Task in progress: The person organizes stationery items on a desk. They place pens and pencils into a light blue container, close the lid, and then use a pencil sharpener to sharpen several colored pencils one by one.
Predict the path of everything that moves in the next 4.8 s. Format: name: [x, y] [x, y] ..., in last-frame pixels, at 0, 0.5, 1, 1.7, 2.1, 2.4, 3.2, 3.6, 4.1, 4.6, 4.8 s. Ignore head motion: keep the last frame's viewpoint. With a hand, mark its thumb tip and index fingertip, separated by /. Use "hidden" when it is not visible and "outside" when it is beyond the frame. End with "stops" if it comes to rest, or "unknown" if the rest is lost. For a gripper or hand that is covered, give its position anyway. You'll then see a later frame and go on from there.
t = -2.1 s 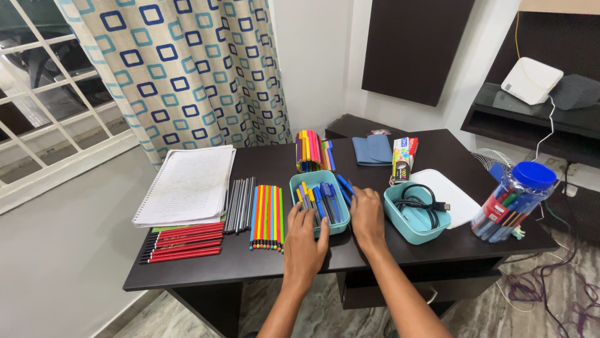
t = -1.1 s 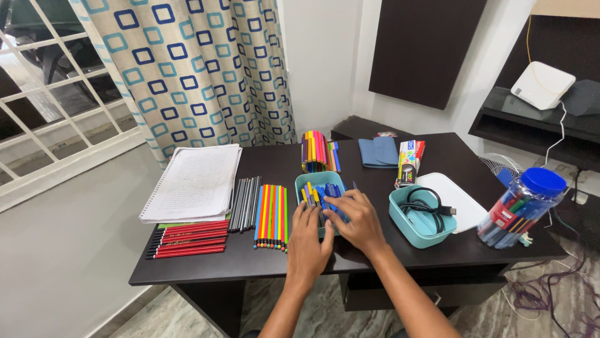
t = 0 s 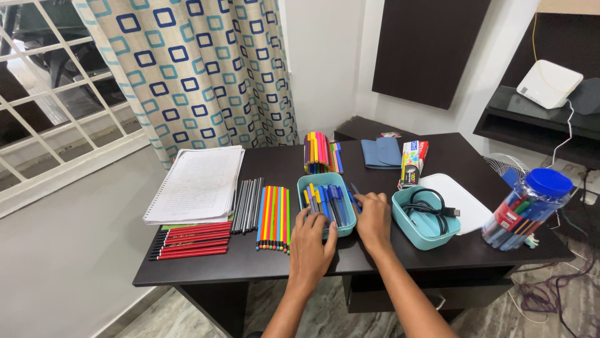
blue pen: [355, 201] [353, 188] [328, 207] [314, 210] stops
dark blue pen: [355, 190] hidden hidden hidden hidden hidden [357, 191] [351, 187] [347, 203] stops
left hand: [333, 224]/[326, 221] [328, 226]/[298, 196] [333, 225]/[301, 194] [338, 226]/[314, 200] [319, 215]/[313, 201] [319, 214]/[317, 207] [324, 217]/[304, 207] [343, 228]/[310, 207] stops
right hand: [351, 203]/[355, 195] [356, 191]/[360, 181] [329, 214]/[326, 197] [366, 190]/[354, 193] [369, 186]/[365, 184] [369, 185]/[363, 188] [360, 198]/[362, 185] [353, 193]/[357, 176] [350, 197]/[351, 182] [333, 205]/[339, 200] [334, 203]/[339, 201]

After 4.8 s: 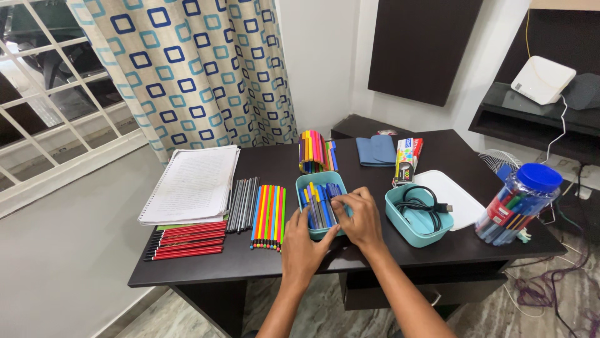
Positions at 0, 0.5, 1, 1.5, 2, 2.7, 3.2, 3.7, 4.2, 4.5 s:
gray striped pencil: hidden hidden hidden hidden hidden [231, 197] [236, 195] [305, 208] [334, 200] [333, 201]
left hand: [338, 227]/[306, 208] [338, 229]/[310, 210] [333, 229]/[310, 209] [287, 233]/[280, 222] [225, 226]/[230, 226] [230, 215]/[230, 217] [229, 208]/[230, 211] [308, 205]/[301, 205] [328, 219]/[321, 221] [324, 222]/[319, 224]
right hand: [328, 203]/[334, 200] [351, 203]/[361, 171] [357, 199]/[351, 183] [362, 193]/[351, 183] stops

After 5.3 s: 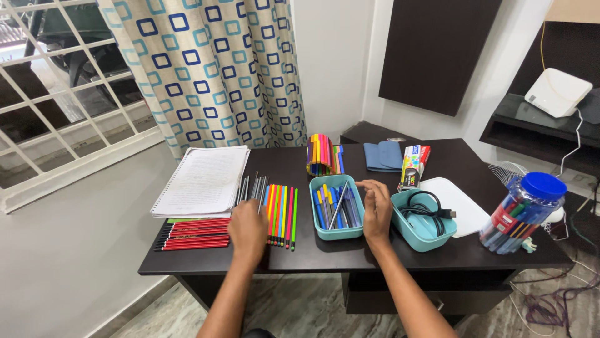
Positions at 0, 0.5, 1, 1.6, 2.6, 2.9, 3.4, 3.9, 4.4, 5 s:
gray striped pencils: hidden [243, 192] [244, 190] [336, 198] [338, 203] stops
gray striped pencils: hidden hidden hidden [242, 198] [242, 198] [242, 198] [242, 190] [257, 183] [333, 191] [328, 194]
left hand: [262, 207]/[257, 210] [238, 209]/[236, 213] [240, 209]/[237, 210] [324, 218]/[318, 220] [310, 202]/[307, 206] [246, 205]/[248, 208] [238, 211]/[240, 211] [250, 199]/[250, 200] [325, 207]/[326, 208] [327, 213]/[322, 208]

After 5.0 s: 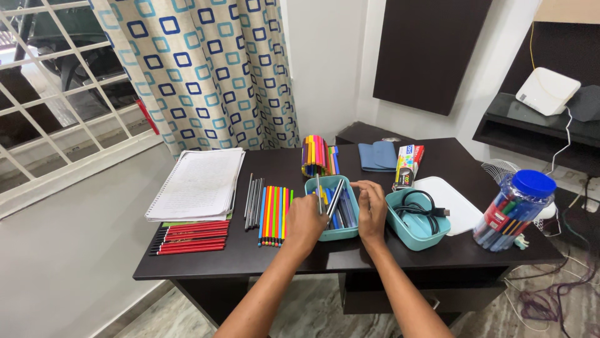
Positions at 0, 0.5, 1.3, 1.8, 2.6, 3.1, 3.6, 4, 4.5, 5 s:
gray striped pencils: [320, 194] [318, 192] [324, 192] [330, 191] [332, 195] [335, 191] [334, 189] [334, 190] [335, 190] [328, 203]
left hand: [322, 213]/[316, 209] [323, 204]/[316, 201] [323, 208]/[316, 206] [323, 201]/[317, 199] [331, 201]/[327, 193] [337, 206]/[332, 187] [337, 206]/[338, 188] [338, 209]/[338, 189] [337, 208]/[338, 187] [329, 192]/[321, 180]

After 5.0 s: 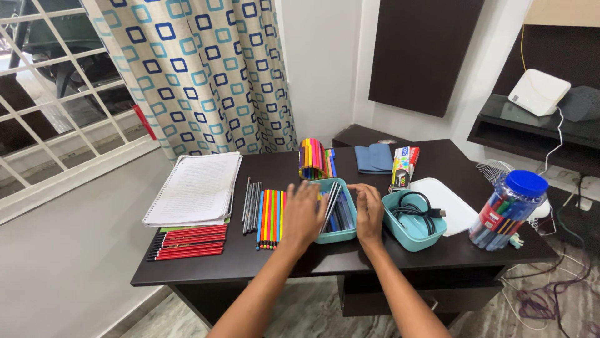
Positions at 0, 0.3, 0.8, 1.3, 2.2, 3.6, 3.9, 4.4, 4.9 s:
gray striped pencil: [246, 199] [246, 199] [243, 194] [270, 176] [349, 190] [319, 193] stops
left hand: [326, 195]/[317, 183] [246, 197]/[246, 196] [234, 211]/[233, 208] [268, 195]/[264, 192] [319, 216]/[319, 204] [319, 223]/[318, 221] [321, 224]/[320, 219] [319, 222]/[318, 212] [320, 223]/[317, 214]
right hand: [362, 191]/[350, 187] [361, 192]/[348, 187] [360, 192]/[347, 187] [354, 190]/[348, 187] [347, 197]/[354, 180] [341, 196]/[332, 188] [343, 196]/[330, 193] [345, 198]/[331, 189] [351, 197]/[333, 192]

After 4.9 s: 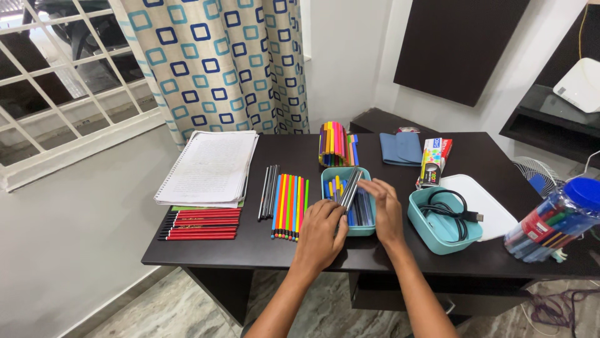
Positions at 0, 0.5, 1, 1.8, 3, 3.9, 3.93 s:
gray striped pencil: [263, 192] [263, 192] [263, 192] [263, 192] [264, 185] [349, 191] [349, 191]
left hand: [346, 218]/[342, 208] [335, 217]/[335, 202] [336, 217]/[336, 205] [342, 219]/[340, 209] [253, 204]/[252, 203] [340, 211]/[335, 211] [340, 211]/[335, 211]
right hand: [382, 193]/[359, 184] [354, 189]/[344, 181] [358, 190]/[353, 184] [387, 185]/[380, 172] [393, 186]/[371, 189] stops

